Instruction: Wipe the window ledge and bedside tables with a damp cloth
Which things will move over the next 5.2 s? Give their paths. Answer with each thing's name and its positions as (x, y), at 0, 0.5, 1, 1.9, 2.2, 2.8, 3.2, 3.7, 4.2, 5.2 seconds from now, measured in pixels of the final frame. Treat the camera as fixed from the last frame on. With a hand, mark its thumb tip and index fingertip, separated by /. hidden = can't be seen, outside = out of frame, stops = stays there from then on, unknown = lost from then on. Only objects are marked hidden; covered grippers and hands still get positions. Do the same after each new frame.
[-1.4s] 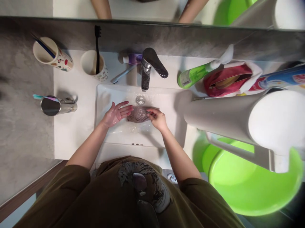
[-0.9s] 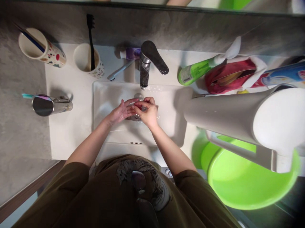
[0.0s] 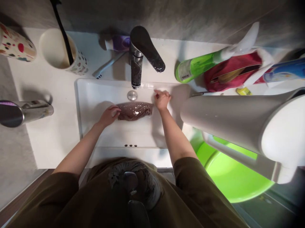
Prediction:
brown cloth: (135, 111) (135, 111) (134, 111) (133, 111) (133, 111) (133, 111) (127, 111) (125, 114) (126, 118) (124, 115)
left hand: (119, 113)/(121, 111) (119, 117)/(121, 116) (118, 117)/(120, 117) (118, 117)/(120, 116) (118, 117)/(120, 116) (118, 117)/(119, 117) (114, 110)/(114, 106) (121, 108)/(127, 110) (120, 108)/(122, 110) (124, 108)/(129, 111)
right hand: (156, 96)/(154, 92) (165, 99)/(163, 94) (163, 107)/(165, 101) (151, 105)/(153, 95) unknown

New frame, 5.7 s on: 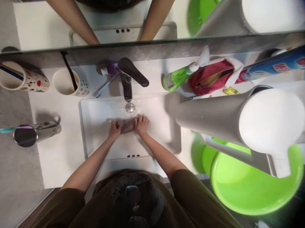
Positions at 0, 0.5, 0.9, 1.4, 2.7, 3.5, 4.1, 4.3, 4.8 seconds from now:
brown cloth: (127, 125) (128, 124) (130, 126) (131, 129) (128, 123) (128, 132) (128, 123) (126, 126) (129, 125)
right hand: (133, 121)/(135, 118) (136, 123)/(133, 118) (140, 123)/(139, 122) (144, 131)/(144, 131) (131, 124)/(130, 120) (129, 125)/(130, 127) (133, 122)/(131, 118) (115, 131)/(116, 131) (137, 122)/(138, 118)

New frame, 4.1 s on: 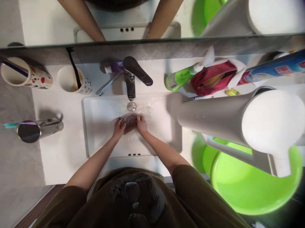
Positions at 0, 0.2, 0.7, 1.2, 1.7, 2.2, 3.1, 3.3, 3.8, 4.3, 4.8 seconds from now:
brown cloth: (130, 123) (128, 125) (130, 125) (133, 127) (130, 120) (127, 132) (123, 130) (122, 131) (123, 140) (123, 132) (116, 130)
left hand: (125, 124)/(124, 120) (122, 121)/(127, 119) (125, 125)/(123, 122) (122, 126)/(122, 124) (125, 123)/(126, 120) (127, 120)/(130, 121) (121, 120)/(126, 124) (119, 116)/(121, 124) (133, 136)/(137, 131) (125, 118)/(123, 130) (112, 117)/(113, 127)
right hand: (134, 121)/(133, 117) (117, 131)/(117, 130) (138, 122)/(140, 118) (143, 125)/(143, 123) (134, 122)/(133, 117) (125, 125)/(125, 127) (126, 136)/(121, 133) (129, 139)/(126, 133) (118, 135)/(117, 134) (121, 136)/(119, 131) unknown

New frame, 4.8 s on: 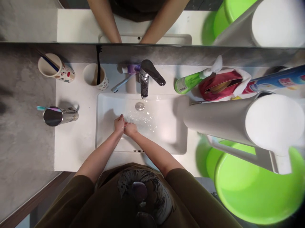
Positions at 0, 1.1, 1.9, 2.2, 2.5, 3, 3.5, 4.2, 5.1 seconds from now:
brown cloth: (124, 126) (118, 132) (119, 132) (121, 133) (123, 134) (120, 135) (120, 142) (123, 135) (124, 128)
left hand: (122, 114)/(122, 122) (118, 123)/(119, 122) (120, 123)/(122, 123) (124, 124)/(124, 124) (125, 124)/(126, 124) (125, 126)/(124, 125) (124, 133)/(124, 131) (129, 126)/(128, 125) (135, 116)/(135, 115)

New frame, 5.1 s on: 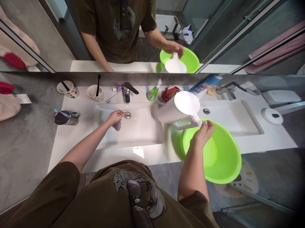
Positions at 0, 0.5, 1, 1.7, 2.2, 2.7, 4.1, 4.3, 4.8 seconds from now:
brown cloth: (117, 124) (120, 111) (116, 103) (127, 96) (117, 99) hidden hidden (112, 112) (110, 118)
white electric kettle: (179, 110) (162, 112) (146, 115) (130, 118) stops
left hand: (125, 115)/(125, 114) (126, 100)/(126, 99) (123, 94)/(125, 90) (132, 87)/(128, 86) (126, 92)/(129, 90) (135, 97)/(127, 101) unknown
right hand: (205, 123)/(206, 120) (174, 115)/(170, 121) unknown

